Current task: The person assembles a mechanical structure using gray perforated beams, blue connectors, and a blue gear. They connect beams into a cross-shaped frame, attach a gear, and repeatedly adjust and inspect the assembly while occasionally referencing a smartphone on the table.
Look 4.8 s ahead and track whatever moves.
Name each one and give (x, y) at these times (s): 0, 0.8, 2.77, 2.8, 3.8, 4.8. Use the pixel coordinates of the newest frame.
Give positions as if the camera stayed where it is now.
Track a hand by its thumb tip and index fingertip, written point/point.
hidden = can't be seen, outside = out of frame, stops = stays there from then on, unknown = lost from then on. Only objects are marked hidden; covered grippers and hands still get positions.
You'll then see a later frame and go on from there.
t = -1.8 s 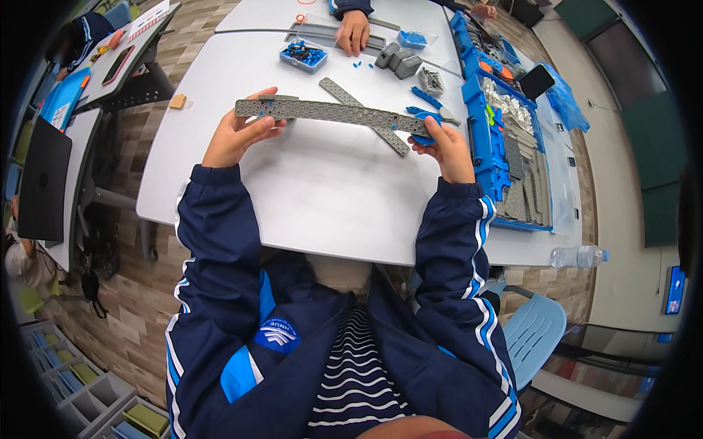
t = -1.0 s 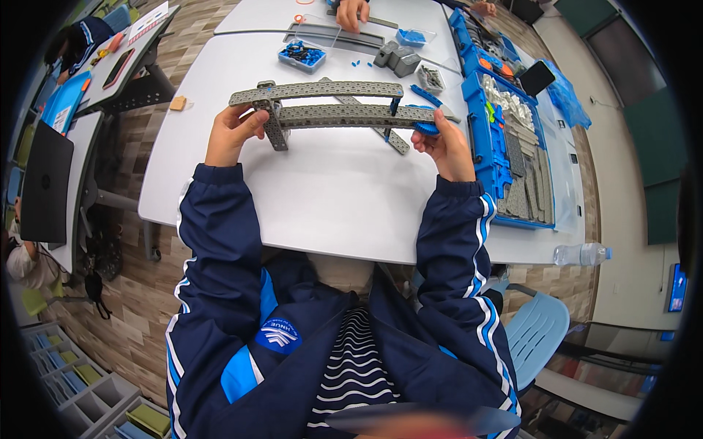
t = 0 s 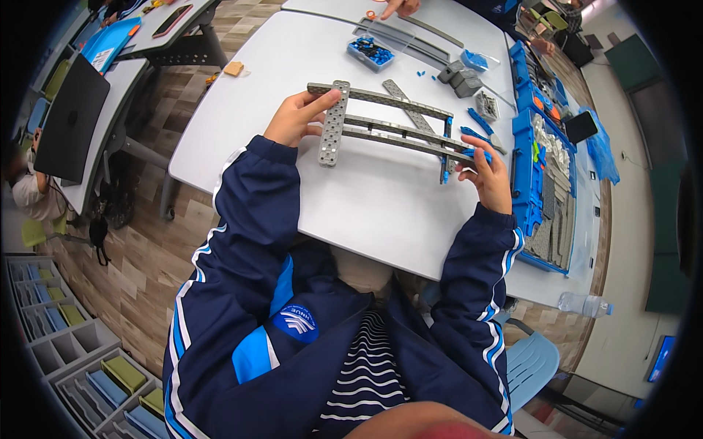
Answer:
gray beam assembly with blue gear: (390, 135) (400, 119) (393, 179) (393, 181) (371, 163) (353, 166)
long gray perforated beam with blue pins: (382, 99) (367, 101) (357, 159) (357, 161) (329, 150) (320, 155)
left hand: (334, 91)/(337, 99) (323, 82)/(334, 76) (353, 107)/(379, 105) (354, 108)/(377, 106) (324, 71)/(338, 82) (312, 88)/(323, 99)
right hand: (477, 146)/(461, 141) (458, 160)/(435, 177) (387, 222)/(364, 210) (386, 223)/(364, 212) (532, 193)/(525, 185) (568, 139)/(570, 149)

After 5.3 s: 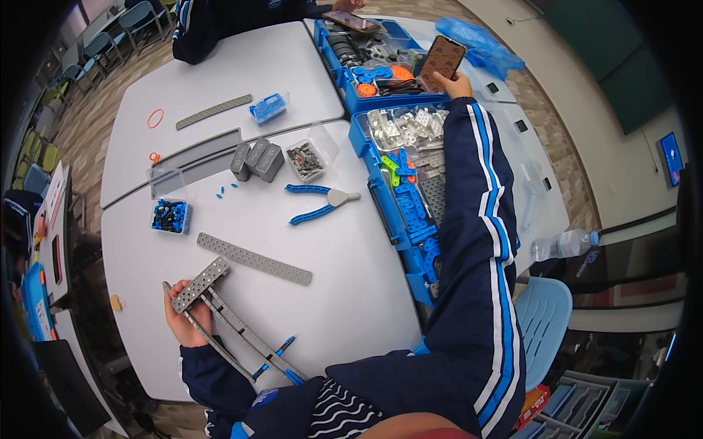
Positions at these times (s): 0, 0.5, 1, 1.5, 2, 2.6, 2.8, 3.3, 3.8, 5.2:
right hand: (433, 73)/(443, 74) (446, 68)/(452, 64) (441, 70)/(452, 65) (444, 69)/(451, 64) (438, 59)/(448, 64) (438, 59)/(446, 63) (440, 59)/(447, 63) (459, 54)/(474, 50) (456, 37)/(498, 29) (452, 60)/(459, 49)

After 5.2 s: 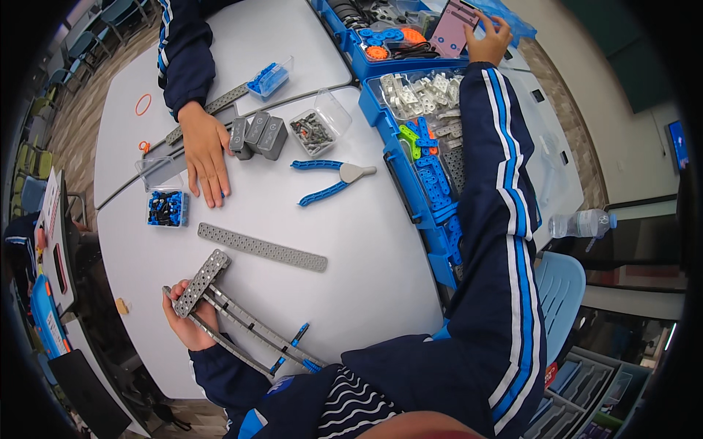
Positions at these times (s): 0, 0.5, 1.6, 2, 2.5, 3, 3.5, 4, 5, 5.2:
gray beam assembly with blue gear: (246, 323) (246, 323) (246, 324) (246, 323) (247, 322) (258, 311) (260, 305) (263, 302) (247, 320) (247, 320)
long gray perforated beam with blue pins: (215, 337) (215, 337) (215, 337) (215, 337) (215, 337) (229, 336) (232, 317) (233, 316) (215, 337) (214, 337)
left hand: (163, 294)/(173, 298) (163, 294)/(173, 298) (163, 296)/(173, 300) (163, 296)/(173, 300) (163, 296)/(174, 301) (171, 291)/(182, 290) (169, 284)/(180, 264) (170, 281)/(181, 261) (163, 296)/(168, 288) (163, 296)/(169, 288)
right hand: (464, 25)/(472, 14) (461, 28)/(469, 15) (456, 24)/(463, 13) (456, 27)/(465, 15) (457, 26)/(468, 14) (489, 22)/(506, 19) (477, 14)/(483, 17) (483, 16)/(485, 16) (456, 27)/(471, 25) (458, 28)/(468, 25)

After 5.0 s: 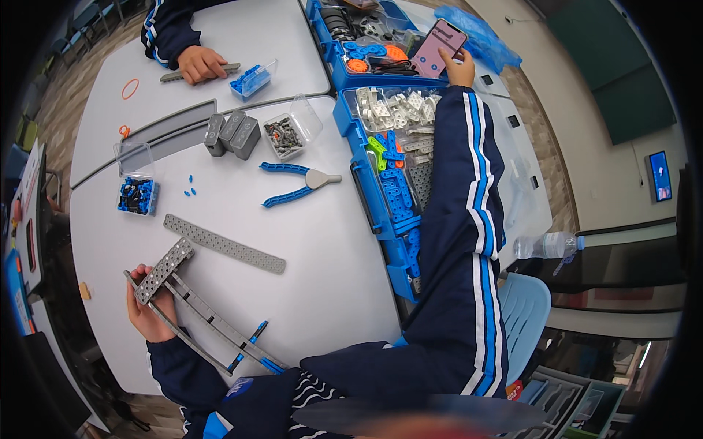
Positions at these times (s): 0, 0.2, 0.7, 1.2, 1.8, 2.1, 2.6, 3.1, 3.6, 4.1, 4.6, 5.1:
gray beam assembly with blue gear: (207, 316) (207, 316) (207, 317) (207, 316) (208, 316) (208, 317) (209, 313) (216, 296) (212, 293) (203, 308) (198, 316) (198, 315)
long gray perforated beam with blue pins: (175, 330) (174, 330) (174, 329) (175, 329) (174, 328) (174, 329) (181, 332) (189, 312) (184, 311) (177, 327) (166, 324) (166, 323)
left hand: (128, 283)/(134, 274) (128, 283)/(134, 274) (128, 282)/(134, 274) (129, 282)/(135, 274) (129, 282)/(135, 273) (129, 283)/(134, 274) (130, 285)/(136, 273) (129, 266)/(139, 252) (128, 263)/(138, 257) (126, 278)/(131, 270) stops
right hand: (440, 49)/(455, 49) (442, 50)/(453, 49) (445, 51)/(452, 50) (435, 46)/(445, 34) (445, 52)/(453, 43) (446, 51)/(454, 44) (451, 51)/(456, 42) (450, 39)/(462, 33) (453, 35)/(464, 31) (449, 42)/(459, 35) (441, 47)/(449, 37) (440, 50)/(448, 37)

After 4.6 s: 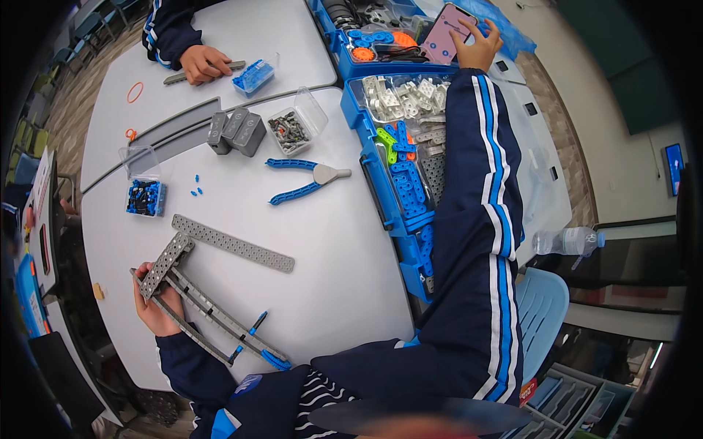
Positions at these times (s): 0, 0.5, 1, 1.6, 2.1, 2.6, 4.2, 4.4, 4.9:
gray beam assembly with blue gear: (210, 314) (210, 313) (209, 312) (210, 306) (228, 288) (231, 280) (215, 292) (221, 252) (236, 236)
long gray perforated beam with blue pins: (178, 323) (178, 322) (178, 321) (182, 321) (199, 303) (201, 293) (182, 296) (178, 243) (195, 230)
left hand: (135, 280)/(139, 272) (135, 280)/(139, 269) (135, 279)/(139, 271) (136, 278)/(141, 269) (141, 263)/(148, 255) (143, 252)/(153, 242) (123, 254)/(137, 219) (217, 303)/(219, 268) (237, 299)/(241, 289)
right hand: (451, 31)/(459, 20) (450, 34)/(458, 21) (449, 34)/(460, 20) (450, 30)/(461, 20) (457, 17)/(467, 11) (458, 11)/(465, 6) (221, 313)/(230, 296) (219, 276)/(222, 264) (248, 297)/(242, 272)

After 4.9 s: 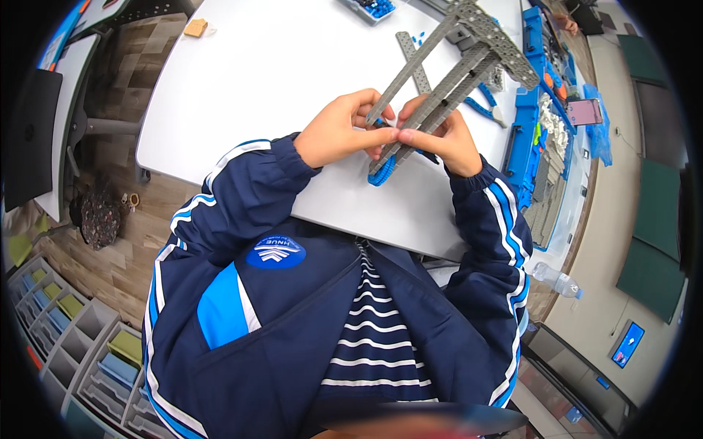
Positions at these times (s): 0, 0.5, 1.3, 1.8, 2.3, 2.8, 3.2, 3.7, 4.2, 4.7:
gray beam assembly with blue gear: (448, 97) (486, 143) (482, 166) (484, 154) (487, 145) (498, 149) (509, 155) (518, 163) (491, 170) (457, 156)
long gray perforated beam with blue pins: (415, 60) (480, 83) (497, 114) (493, 99) (494, 88) (493, 68) (515, 72) (538, 103) (550, 109) (505, 77)
left hand: (395, 132)/(390, 127) (420, 135)/(412, 154) (408, 145)/(396, 161) (412, 142)/(404, 152) (419, 138)/(410, 151) (426, 117)/(415, 136) (467, 119)/(454, 136) (482, 133)/(468, 142) (477, 129)/(470, 142) (456, 123)/(444, 139)
right hand: (402, 138)/(404, 117) (397, 172)/(415, 143) (389, 176)/(407, 158) (396, 166)/(411, 149) (404, 164)/(418, 145) (414, 167)/(429, 147) (420, 167)/(440, 142) (418, 165)/(444, 126) (410, 162)/(428, 135) (416, 167)/(426, 142)

